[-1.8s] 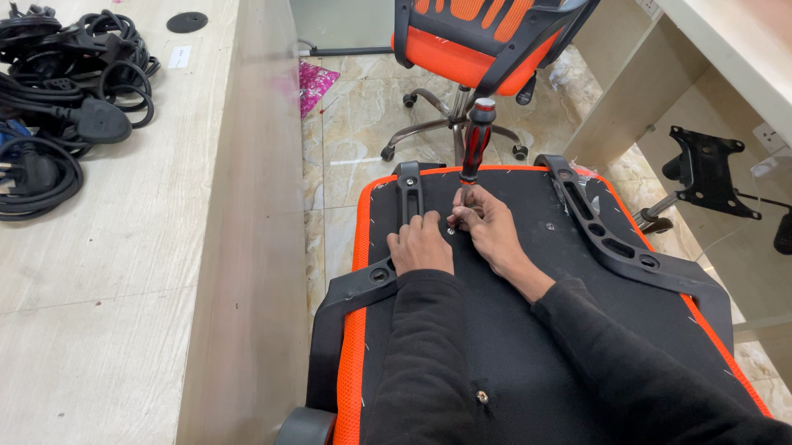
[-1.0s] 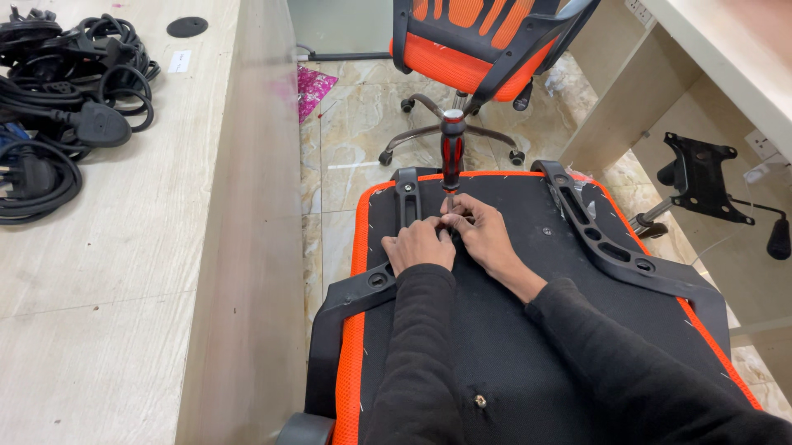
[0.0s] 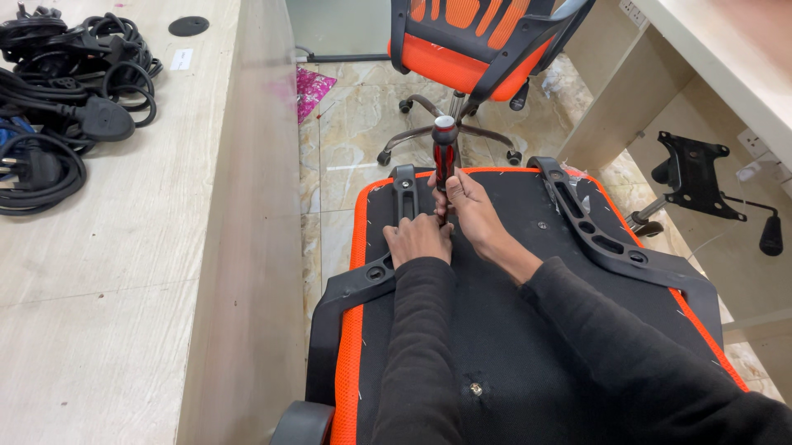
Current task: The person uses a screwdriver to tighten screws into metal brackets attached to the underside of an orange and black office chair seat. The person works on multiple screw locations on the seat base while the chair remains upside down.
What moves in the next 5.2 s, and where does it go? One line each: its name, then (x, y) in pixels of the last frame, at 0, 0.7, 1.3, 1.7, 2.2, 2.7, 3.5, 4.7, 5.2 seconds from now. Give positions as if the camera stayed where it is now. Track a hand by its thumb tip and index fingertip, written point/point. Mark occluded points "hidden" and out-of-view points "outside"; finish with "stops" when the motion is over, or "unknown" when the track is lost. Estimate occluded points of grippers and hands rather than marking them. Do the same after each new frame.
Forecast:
left hand: (449, 226)/(437, 232) (447, 224)/(433, 229) (441, 219)/(440, 221) (444, 217)/(438, 222) (441, 210)/(439, 209) (447, 212)/(438, 214) (444, 216)/(437, 220) (450, 227)/(443, 225) (449, 221)/(439, 225)
right hand: (451, 173)/(430, 183) (438, 180)/(431, 172) (444, 167)/(428, 174) (439, 170)/(432, 170) (438, 172)/(426, 172) (439, 173)/(429, 166) (439, 187)/(434, 174) (446, 195)/(440, 200) (442, 199)/(441, 201)

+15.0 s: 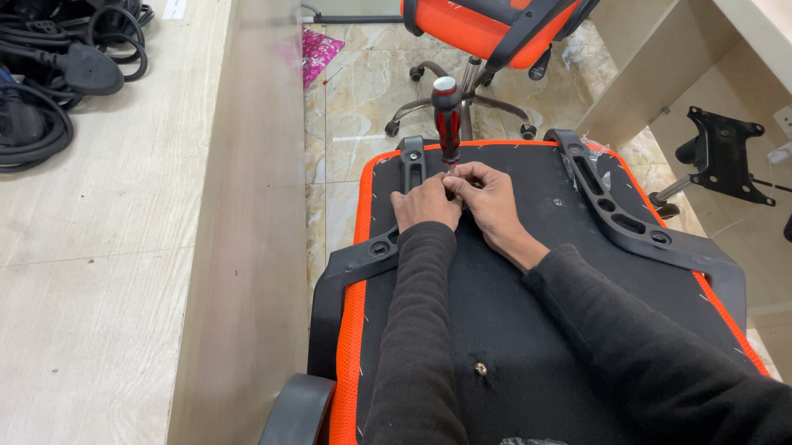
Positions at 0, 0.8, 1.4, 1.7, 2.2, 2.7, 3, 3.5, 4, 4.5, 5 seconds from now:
red and black screwdriver: (450, 148) (446, 145) (453, 145) (457, 141) (455, 147) (460, 136) (461, 140) (461, 139) (460, 132) (466, 134) (452, 137)
left hand: (458, 192)/(450, 183) (461, 204)/(446, 203) (463, 191)/(453, 186) (460, 187)/(454, 184) (458, 188)/(448, 184) (457, 188)/(449, 183) (460, 191)/(452, 182) (459, 192)/(449, 187) (458, 191)/(451, 185) (458, 194)/(457, 190) (458, 190)/(448, 188)

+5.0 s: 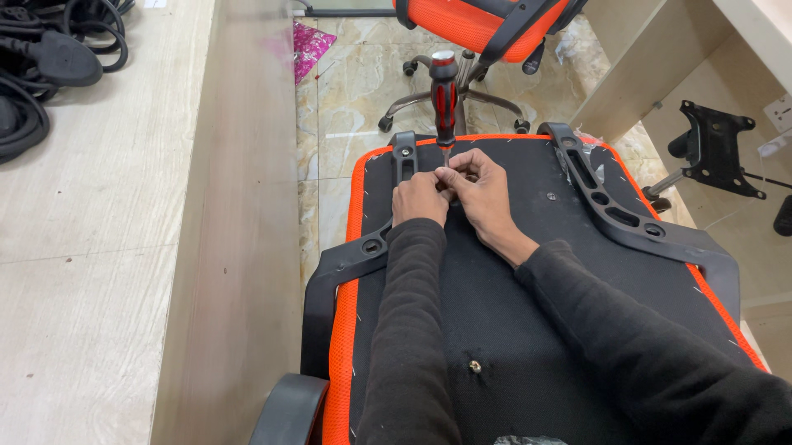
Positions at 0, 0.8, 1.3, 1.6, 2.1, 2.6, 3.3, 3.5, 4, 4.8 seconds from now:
red and black screwdriver: (445, 132) (452, 133) (457, 134) (459, 133) (460, 133) (454, 135) (437, 146) (450, 141) (447, 140) (442, 139)
left hand: (452, 186)/(442, 184) (454, 190)/(444, 183) (450, 188)/(442, 182) (453, 193)/(447, 185) (455, 190)/(444, 188) (455, 190)/(448, 184) (449, 187)/(444, 171) (453, 190)/(444, 167) (453, 187)/(439, 179) (456, 191)/(444, 180)

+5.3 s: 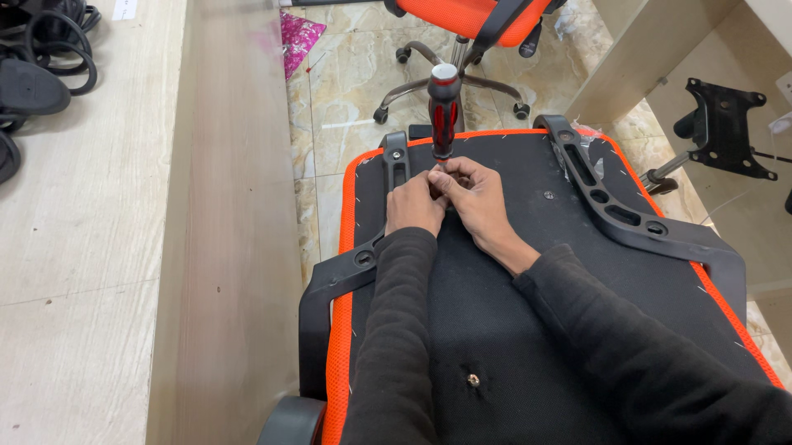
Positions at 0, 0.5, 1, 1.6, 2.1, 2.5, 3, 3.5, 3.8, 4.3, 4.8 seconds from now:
red and black screwdriver: (443, 145) (450, 137) (451, 138) (420, 153) (385, 175) (385, 175) (390, 174) (395, 179) stops
left hand: (448, 191)/(437, 180) (449, 195)/(444, 188) (456, 197)/(439, 195) (442, 159)/(422, 176) (386, 157)/(398, 181) (389, 156)/(400, 177) (396, 157)/(402, 183) (399, 161)/(404, 181) stops
right hand: (433, 175)/(433, 172) (442, 167)/(436, 170) (444, 169)/(439, 171) (444, 180)/(432, 183) (433, 203)/(429, 196) (435, 202)/(433, 195) (437, 200)/(434, 195) (436, 199)/(432, 194) (431, 205)/(432, 194) (433, 204)/(433, 192) (438, 206)/(430, 192)

